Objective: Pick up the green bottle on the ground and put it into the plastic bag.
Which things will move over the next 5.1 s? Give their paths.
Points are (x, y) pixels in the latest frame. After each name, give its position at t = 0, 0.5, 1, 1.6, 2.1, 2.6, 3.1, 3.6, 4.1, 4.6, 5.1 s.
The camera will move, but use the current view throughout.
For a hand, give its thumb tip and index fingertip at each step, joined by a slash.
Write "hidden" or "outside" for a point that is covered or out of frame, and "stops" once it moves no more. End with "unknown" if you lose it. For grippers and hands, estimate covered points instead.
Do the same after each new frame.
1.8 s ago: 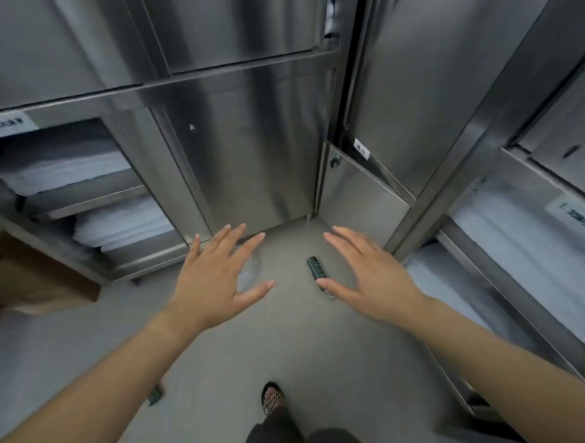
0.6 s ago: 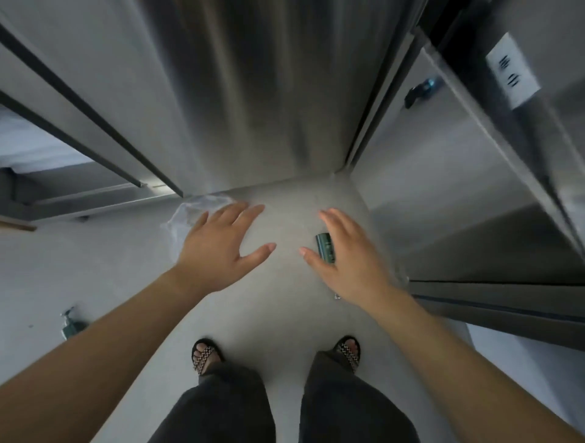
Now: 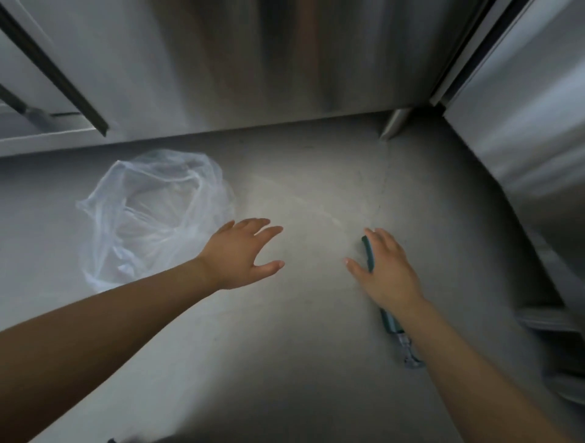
green pump bottle: (380, 285) (374, 285) (329, 297) (272, 248) (215, 233) (210, 236) (192, 246) (170, 242) (170, 254) (145, 255) (144, 260)
clear plastic bag: (155, 217) (155, 217) (155, 217) (155, 217) (155, 217) (138, 264) (158, 259) (162, 268) (143, 280) (144, 266) (148, 261)
left hand: (282, 261)/(280, 225) (269, 294)/(266, 257) (257, 299)/(259, 259) (197, 282)/(200, 244) (145, 287)/(150, 268) (120, 283)/(118, 266) (115, 254)/(91, 230) (92, 270)/(86, 243) (81, 306)/(61, 282) (94, 312)/(67, 282) (32, 337)/outside
right hand: (348, 258)/(367, 226) (357, 274)/(381, 246) (313, 302)/(333, 263) (249, 247)/(268, 204) (188, 236)/(199, 187) (180, 241)/(191, 190) (161, 249)/(168, 200) (132, 244)/(142, 197) (130, 257)/(142, 214) (115, 253)/(118, 210) (58, 301)/(59, 254)

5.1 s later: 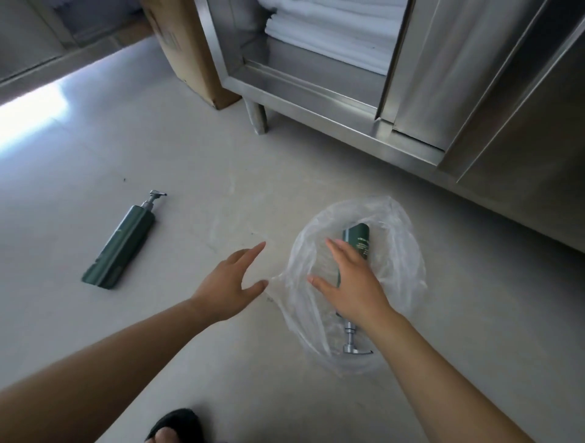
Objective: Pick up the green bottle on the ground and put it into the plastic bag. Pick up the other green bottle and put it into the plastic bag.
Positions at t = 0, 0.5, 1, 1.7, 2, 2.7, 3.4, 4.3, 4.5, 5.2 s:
green pump bottle: (121, 245) (121, 245) (121, 245) (153, 251) (197, 249) (331, 266) (342, 278) (400, 301) stops
clear plastic bag: (352, 281) (352, 281) (352, 281) (352, 281) (352, 281) (352, 281) (355, 285) (379, 292) (369, 261) (369, 261)
left hand: (268, 277)/(263, 238) (187, 260)/(190, 229) (148, 256)/(147, 230) (156, 269)/(150, 235) (194, 264)/(196, 230) (324, 289)/(328, 249) (336, 301)/(344, 263) (338, 273)/(337, 239) (318, 251)/(316, 216) unknown
right hand: (308, 272)/(327, 233) (220, 254)/(239, 221) (180, 269)/(196, 240) (208, 279)/(223, 247) (242, 270)/(256, 232) (392, 287)/(418, 262) (426, 268)/(436, 251) (416, 277)/(434, 259) (402, 261)/(424, 236) unknown

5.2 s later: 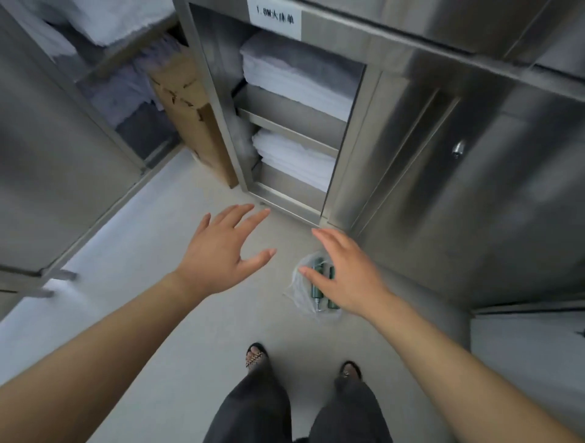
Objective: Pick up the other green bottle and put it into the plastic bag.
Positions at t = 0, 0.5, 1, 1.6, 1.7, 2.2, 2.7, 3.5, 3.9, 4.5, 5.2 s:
left hand: (272, 251)/(267, 210) (260, 253)/(229, 180) outside unknown
right hand: (299, 268)/(313, 228) (307, 248)/(309, 172) outside/(34, 370) outside outside outside outside outside outside outside outside

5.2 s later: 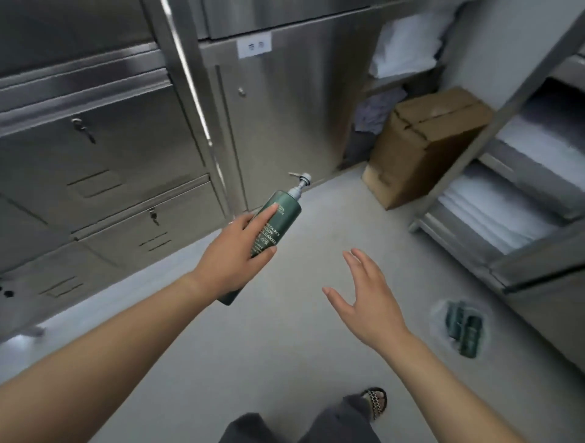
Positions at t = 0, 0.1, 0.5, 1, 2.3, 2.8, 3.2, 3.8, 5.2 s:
green pump bottle: (264, 239) (325, 234) (580, 247) outside (504, 308) (461, 313) (451, 319) (458, 327) (466, 324)
left hand: (275, 245)/(276, 201) (333, 239)/(340, 195) (581, 260)/outside outside (510, 314)/(515, 298) (464, 318)/(474, 307) (454, 324)/(464, 313) (460, 333)/(474, 323) (461, 310)/(466, 306)
right hand: (325, 284)/(344, 248) (384, 285)/(405, 253) outside outside (530, 330)/(538, 323) (485, 329)/(494, 324) (490, 333)/(491, 329) (503, 333)/(504, 330) (485, 350)/(494, 350)

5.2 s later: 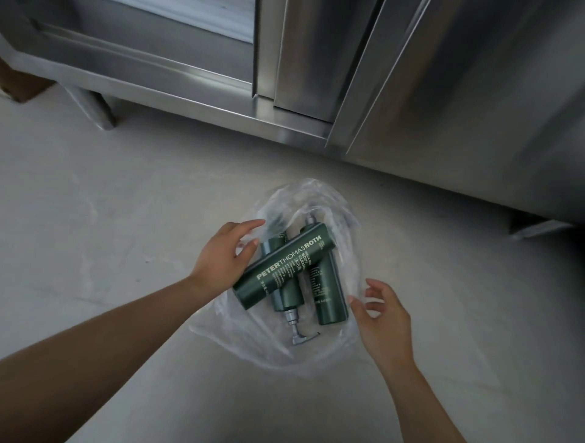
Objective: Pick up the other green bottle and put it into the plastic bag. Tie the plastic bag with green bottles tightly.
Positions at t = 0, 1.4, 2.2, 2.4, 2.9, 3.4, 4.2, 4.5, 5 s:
clear plastic bag: (283, 279) (349, 287) (344, 280) (370, 281) (420, 278) (370, 305) (376, 286) (368, 303) (345, 309)
left hand: (257, 240)/(265, 221) (300, 216)/(306, 199) (278, 186)/(281, 176) (315, 171)/(321, 160) (369, 158)/(379, 157) (338, 235)/(329, 191) (356, 200)/(356, 205) (353, 240)/(356, 240) (343, 252)/(344, 236)
right hand: (351, 297)/(364, 282) (425, 236)/(418, 234) (437, 202)/(432, 197) (457, 187)/(449, 185) (510, 188)/(502, 187) (407, 240)/(417, 234) (425, 208)/(436, 216) (403, 227)/(411, 228) (351, 251)/(364, 236)

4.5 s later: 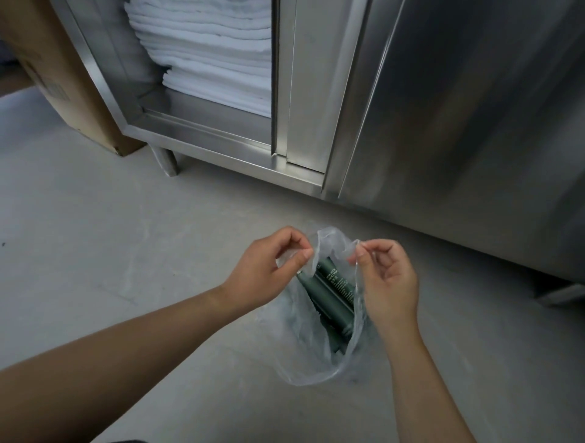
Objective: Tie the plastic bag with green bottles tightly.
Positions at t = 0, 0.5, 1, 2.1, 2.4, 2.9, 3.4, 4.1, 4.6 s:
clear plastic bag: (322, 309) (305, 315) (302, 314) (305, 310) (304, 309) (302, 309) (292, 308) (294, 300) (314, 312)
left hand: (310, 252)/(312, 251) (305, 264)/(308, 252) (301, 262)/(303, 263) (292, 246)/(293, 248) (292, 249)/(293, 250) (289, 250)/(292, 251) (267, 241)/(273, 239) (259, 242)/(259, 233) (320, 259)/(320, 252)
right hand: (356, 248)/(360, 249) (314, 265)/(323, 252) (303, 269)/(307, 252) (306, 260)/(306, 264) (298, 267)/(305, 253) (304, 262)/(303, 254) (309, 255)/(308, 247) (313, 252)/(312, 245) (327, 262)/(325, 256)

